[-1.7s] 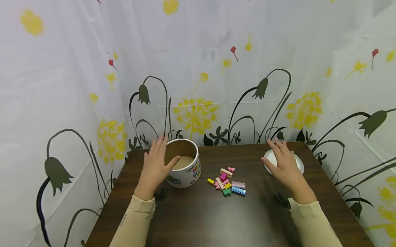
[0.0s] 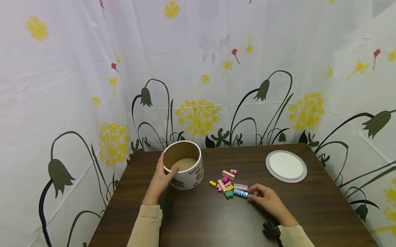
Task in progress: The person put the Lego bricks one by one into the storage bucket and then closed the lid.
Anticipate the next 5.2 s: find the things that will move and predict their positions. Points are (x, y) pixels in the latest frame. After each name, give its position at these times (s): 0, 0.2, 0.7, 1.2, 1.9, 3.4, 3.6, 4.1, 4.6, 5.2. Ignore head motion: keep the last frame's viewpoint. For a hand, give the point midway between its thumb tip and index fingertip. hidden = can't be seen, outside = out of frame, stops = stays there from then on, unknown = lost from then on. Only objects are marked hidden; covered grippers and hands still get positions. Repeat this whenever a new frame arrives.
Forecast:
long blue Lego brick: (241, 193) (241, 193) (241, 193) (242, 189) (250, 170) (195, 139) (187, 131) (182, 142) (184, 166) (184, 166)
right hand: (239, 193) (239, 193) (239, 195) (239, 190) (248, 171) (194, 140) (186, 134) (180, 139) stops

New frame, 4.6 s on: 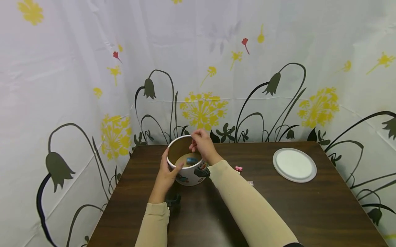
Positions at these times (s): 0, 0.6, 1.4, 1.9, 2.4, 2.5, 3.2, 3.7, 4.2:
right hand: (184, 134) (184, 136) (179, 150) (193, 156) (226, 157) (232, 160) (244, 170) (240, 180) (240, 182)

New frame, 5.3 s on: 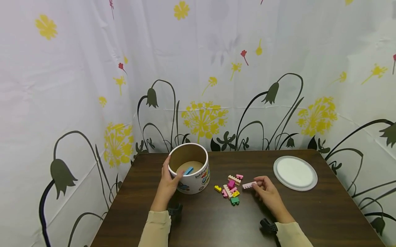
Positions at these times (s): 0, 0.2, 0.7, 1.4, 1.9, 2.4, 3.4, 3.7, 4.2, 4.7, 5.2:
long pale pink Lego brick: (249, 185) (249, 188) (249, 187) (226, 171) (203, 160) (189, 148) (190, 149) (186, 171) hidden hidden hidden
right hand: (244, 181) (244, 182) (241, 178) (222, 165) (200, 153) (184, 141) (182, 143) stops

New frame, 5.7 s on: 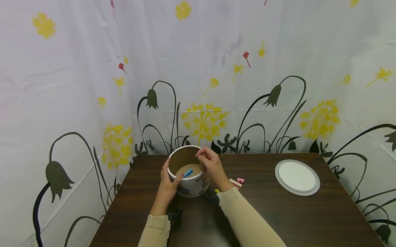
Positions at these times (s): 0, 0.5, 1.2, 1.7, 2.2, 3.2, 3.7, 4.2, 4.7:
small pink Lego brick: (240, 180) (240, 180) (240, 180) (240, 180) (241, 180) (241, 181) (247, 179) (246, 178) (217, 165)
right hand: (191, 156) (211, 162) (238, 175) (234, 178) (234, 181) (231, 181) (236, 178) (233, 175) (208, 162)

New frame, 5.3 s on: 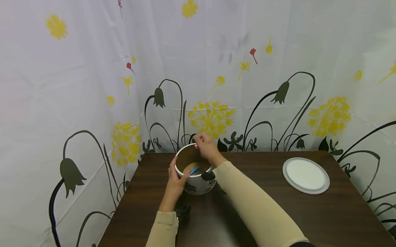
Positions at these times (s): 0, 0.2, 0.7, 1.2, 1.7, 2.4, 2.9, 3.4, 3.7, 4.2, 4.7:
small pink Lego brick: (196, 146) (195, 150) (196, 150) (196, 148) hidden hidden hidden hidden (207, 169) stops
right hand: (188, 139) (188, 142) (187, 143) (188, 141) (189, 140) (188, 146) (193, 151) (201, 158) (214, 159) (237, 173) (235, 179)

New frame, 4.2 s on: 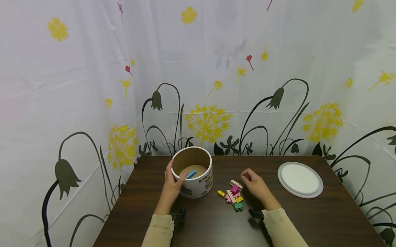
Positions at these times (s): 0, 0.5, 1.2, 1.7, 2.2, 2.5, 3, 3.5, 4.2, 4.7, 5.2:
long beige Lego brick: (236, 184) (236, 184) (237, 185) (238, 180) (242, 181) (247, 180) (242, 174) (216, 161) (193, 144) (196, 146) (196, 148)
right hand: (233, 176) (231, 183) (230, 185) (233, 182) (237, 175) (242, 173) (238, 170) (213, 154) (190, 140) stops

